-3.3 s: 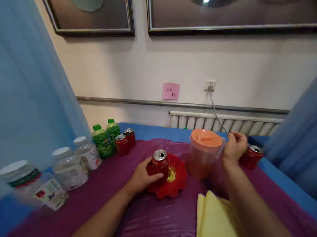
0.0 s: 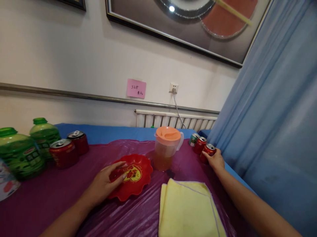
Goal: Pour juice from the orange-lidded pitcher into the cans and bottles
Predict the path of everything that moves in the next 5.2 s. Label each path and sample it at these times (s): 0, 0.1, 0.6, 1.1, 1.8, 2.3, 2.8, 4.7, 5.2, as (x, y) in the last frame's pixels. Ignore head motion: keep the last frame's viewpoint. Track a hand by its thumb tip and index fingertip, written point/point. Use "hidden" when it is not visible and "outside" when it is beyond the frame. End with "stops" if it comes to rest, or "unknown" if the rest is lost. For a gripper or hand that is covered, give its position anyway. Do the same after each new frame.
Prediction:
red drink can: (64, 153) (64, 153) (64, 153) (64, 153) (63, 154) (62, 154) (96, 153) (126, 171) (126, 171)
left hand: (127, 173)/(127, 163) (127, 173)/(127, 162) (110, 162)/(109, 156) (89, 156)/(88, 154) unknown
right hand: (203, 150)/(214, 148) (204, 151)/(216, 148) outside outside outside unknown

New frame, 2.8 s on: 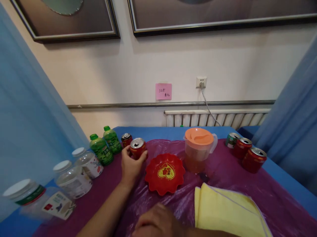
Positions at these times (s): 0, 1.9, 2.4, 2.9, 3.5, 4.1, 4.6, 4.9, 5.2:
red drink can: (138, 149) (160, 166) (160, 166) (160, 168) stops
orange-lidded pitcher: (197, 150) (197, 151) (195, 152) (193, 155) stops
left hand: (145, 152)/(132, 146) (164, 173)/(159, 158) (165, 174)/(160, 158) (166, 178)/(162, 159) (166, 179)/(163, 162) stops
right hand: outside/(133, 229) (208, 135)/(213, 145) (196, 132)/(208, 139) (187, 136)/(204, 139) (185, 140)/(201, 142) stops

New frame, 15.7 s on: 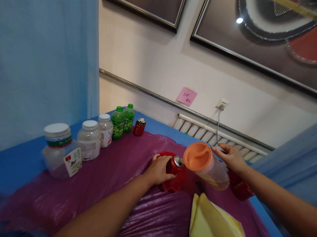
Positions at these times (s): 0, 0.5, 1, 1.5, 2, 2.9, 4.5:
red drink can: (175, 166) (175, 166) (175, 166) (175, 166) (175, 165) (174, 162) (195, 165)
left hand: (175, 179)/(175, 160) (175, 179)/(175, 161) (175, 179)/(175, 160) (175, 179)/(175, 161) (175, 178)/(174, 159) (173, 169)/(173, 153) (171, 156)/(169, 146)

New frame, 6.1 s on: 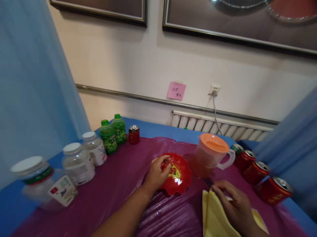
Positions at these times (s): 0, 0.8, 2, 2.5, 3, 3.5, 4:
red can with black rim: (134, 134) (132, 138) (182, 169) (183, 168) (179, 166) (174, 164) (173, 164)
left hand: (169, 165)/(170, 158) (168, 169)/(170, 166) (178, 175)/(177, 157) (179, 177)/(180, 159) (179, 173)/(176, 157) (176, 171)/(173, 155) (174, 171)/(171, 155)
right hand: (214, 189)/(212, 188) (129, 136)/(134, 130) (180, 175)/(187, 154) (181, 175)/(189, 155) (186, 174)/(193, 154) (237, 149)/(241, 145) (229, 142)/(230, 154)

